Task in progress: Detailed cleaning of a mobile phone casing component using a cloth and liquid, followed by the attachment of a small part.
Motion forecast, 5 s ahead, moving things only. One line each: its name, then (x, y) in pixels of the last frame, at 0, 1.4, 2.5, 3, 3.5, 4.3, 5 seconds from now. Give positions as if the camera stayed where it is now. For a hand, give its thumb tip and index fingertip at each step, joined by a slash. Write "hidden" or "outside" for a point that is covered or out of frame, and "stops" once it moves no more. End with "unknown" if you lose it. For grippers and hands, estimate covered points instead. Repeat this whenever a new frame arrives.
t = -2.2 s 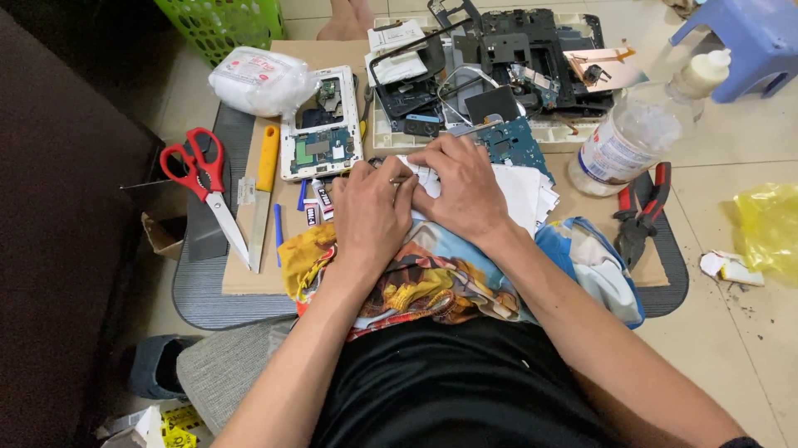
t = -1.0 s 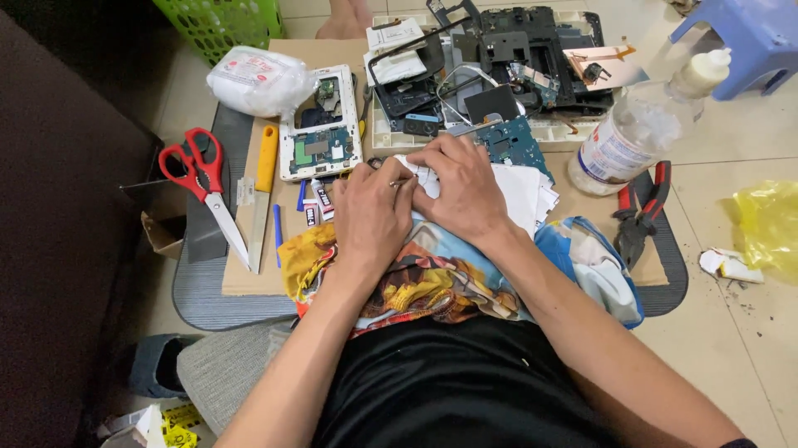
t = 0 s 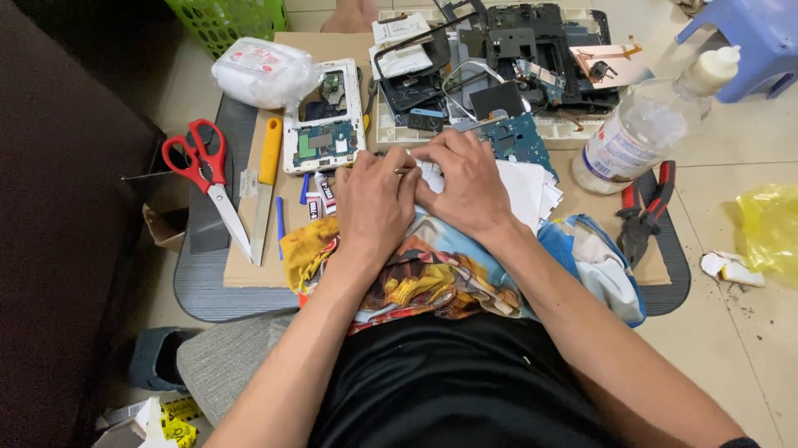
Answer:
thin metal tweezers: (401, 171) (403, 168) (406, 173) (406, 171) (397, 173) (369, 151) (373, 168)
left hand: (416, 170)/(411, 170) (416, 168)/(411, 168) (418, 170)/(412, 172) (415, 168)/(410, 170) (415, 172)/(408, 171) (387, 157)/(382, 154) (395, 173)/(394, 169)
right hand: (418, 181)/(413, 155) (418, 181)/(414, 156) (419, 181)/(413, 153) (419, 182)/(414, 155) (418, 180)/(414, 156) (425, 179)/(416, 154) (404, 202)/(417, 161)

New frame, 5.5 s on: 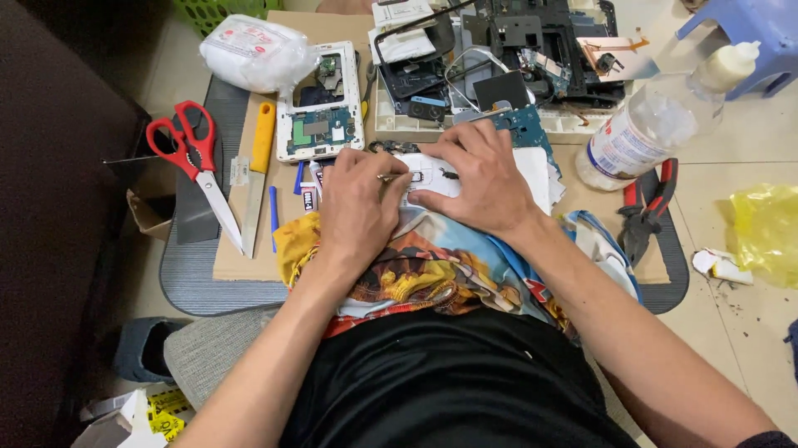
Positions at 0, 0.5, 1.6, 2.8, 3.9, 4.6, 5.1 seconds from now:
thin metal tweezers: (389, 177) (390, 178) (388, 179) (389, 176) (372, 162) (376, 161) (366, 158)
left hand: (408, 178)/(404, 174) (409, 179)/(406, 178) (409, 181)/(405, 181) (407, 179)/(405, 178) (393, 166)/(392, 162) (396, 168)/(391, 162) (386, 154)/(392, 167)
right hand: (409, 194)/(424, 152) (406, 197)/(426, 155) (406, 193)/(424, 151) (406, 193)/(426, 151) (429, 177)/(433, 180) (407, 178)/(407, 173) (418, 163)/(416, 161)

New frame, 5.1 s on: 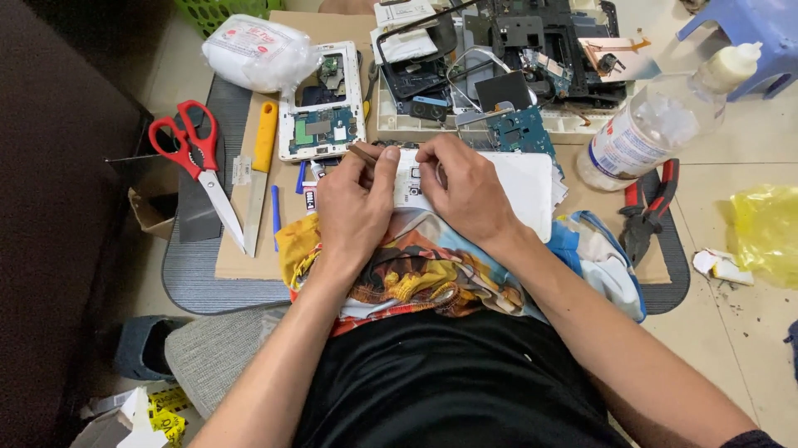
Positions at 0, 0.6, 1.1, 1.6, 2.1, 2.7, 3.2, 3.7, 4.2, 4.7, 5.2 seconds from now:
thin metal tweezers: (367, 157) (380, 163) (378, 160) (377, 163) (377, 166) (378, 167) (398, 178) (400, 181) (395, 177) (393, 185) (409, 184)
left hand: (387, 152)/(393, 166) (401, 162)/(401, 153) (405, 166)/(397, 158) (406, 169)/(397, 159) (408, 170)/(400, 162) (402, 172)/(398, 168) (413, 181)/(411, 179) (413, 183)/(413, 182) (408, 175)/(408, 176) (409, 183)/(411, 180) (410, 180)/(412, 187)
right hand: (419, 162)/(417, 160) (424, 163)/(413, 163) (424, 160)/(410, 153) (414, 168)/(414, 160) (413, 168)/(415, 164) (425, 172)/(415, 154) stops

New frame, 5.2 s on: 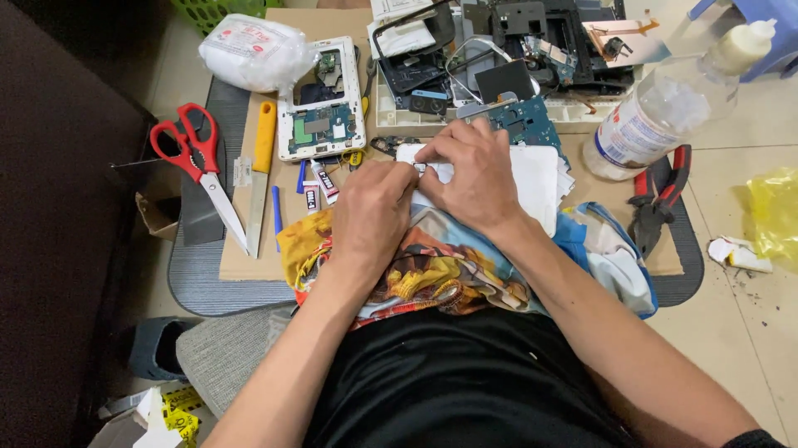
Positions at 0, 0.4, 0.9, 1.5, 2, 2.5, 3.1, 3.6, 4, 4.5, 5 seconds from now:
thin metal tweezers: (410, 182) (415, 180) (415, 175) (401, 174) (390, 172) (392, 176) (390, 187) (395, 188) (382, 182) (384, 180) (391, 183)
left hand: (411, 178)/(413, 184) (412, 177)/(414, 184) (415, 182)/(415, 181) (411, 176)/(410, 175) (401, 170)/(405, 170) (406, 178)/(406, 173) (403, 186)/(403, 184) (412, 192)/(411, 186) (407, 179)/(403, 172) (410, 182)/(408, 175) (412, 183)/(410, 177)
right hand: (425, 169)/(418, 161) (426, 167)/(418, 160) (427, 167)/(420, 160) (438, 159)/(422, 156) (433, 159)/(421, 157) (430, 161)/(418, 159) (430, 161)/(418, 161) (430, 159)/(418, 158) (421, 172)/(410, 158) (414, 172)/(415, 170) (446, 150)/(424, 146)

